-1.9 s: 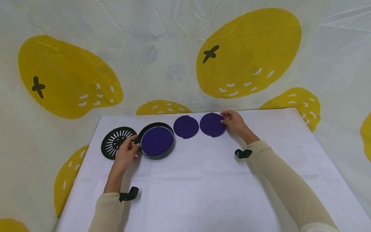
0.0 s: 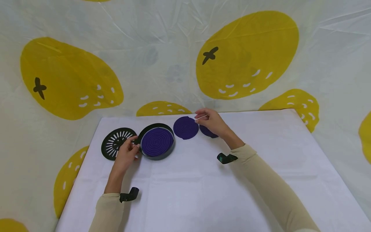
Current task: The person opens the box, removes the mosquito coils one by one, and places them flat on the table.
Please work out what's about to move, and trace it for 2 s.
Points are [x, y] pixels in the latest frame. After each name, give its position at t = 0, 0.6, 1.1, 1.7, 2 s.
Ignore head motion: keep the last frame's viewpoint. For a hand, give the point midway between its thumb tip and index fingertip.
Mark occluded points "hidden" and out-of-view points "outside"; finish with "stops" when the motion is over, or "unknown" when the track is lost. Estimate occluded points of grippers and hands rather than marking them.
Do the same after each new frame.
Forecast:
right hand: [199, 117] [185, 124] [176, 126] [169, 130] [166, 131]

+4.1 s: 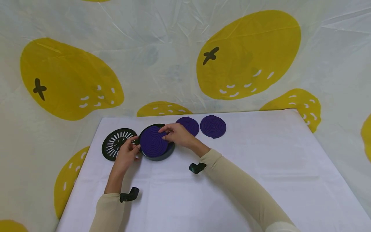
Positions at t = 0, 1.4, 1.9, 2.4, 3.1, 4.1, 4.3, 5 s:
purple mosquito coil: [154, 141] [169, 135] [180, 133] [187, 132] [197, 131] [211, 128] [213, 128] [221, 125]
right hand: [164, 136] [181, 129] [190, 128] [198, 127] [209, 124] [223, 123] [226, 122] [234, 119]

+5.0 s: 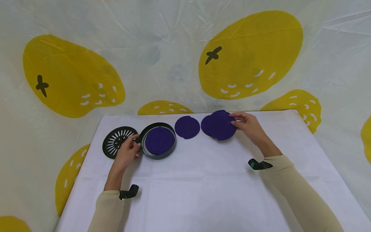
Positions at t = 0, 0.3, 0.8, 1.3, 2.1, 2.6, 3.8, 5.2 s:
purple mosquito coil: [222, 125] [225, 125] [230, 124] [234, 124] [241, 124] stops
right hand: [235, 119] [239, 118] [244, 118] [249, 117] [257, 117] [257, 118] [255, 118] [244, 118]

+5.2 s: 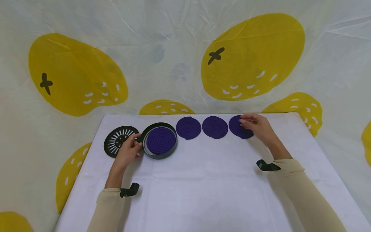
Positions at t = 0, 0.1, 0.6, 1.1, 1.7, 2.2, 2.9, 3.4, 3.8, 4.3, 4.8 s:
right hand: [246, 120] [243, 119] [230, 118] [220, 120] [208, 121] [198, 125] [186, 128] [179, 129] [174, 131] [169, 132] [166, 133]

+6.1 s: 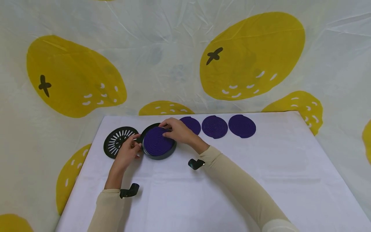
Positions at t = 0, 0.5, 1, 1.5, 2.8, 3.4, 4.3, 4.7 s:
purple mosquito coil: [158, 140] [156, 140] [156, 140] [163, 136] [191, 132] [201, 132] [218, 132] [225, 131]
right hand: [164, 131] [164, 135] [167, 137] [174, 132] [203, 127] [212, 127] [232, 127] [238, 126]

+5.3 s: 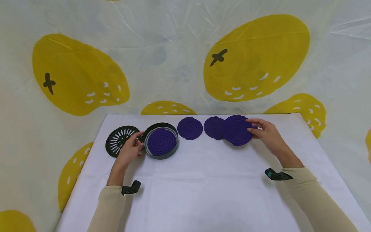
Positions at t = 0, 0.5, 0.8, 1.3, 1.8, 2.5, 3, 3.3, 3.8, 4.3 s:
purple mosquito coil: [238, 130] [246, 129] [251, 128] [257, 126] [263, 126] [269, 127] [273, 128] stops
right hand: [251, 126] [260, 124] [265, 123] [272, 122] [278, 121] [285, 121] [288, 122] stops

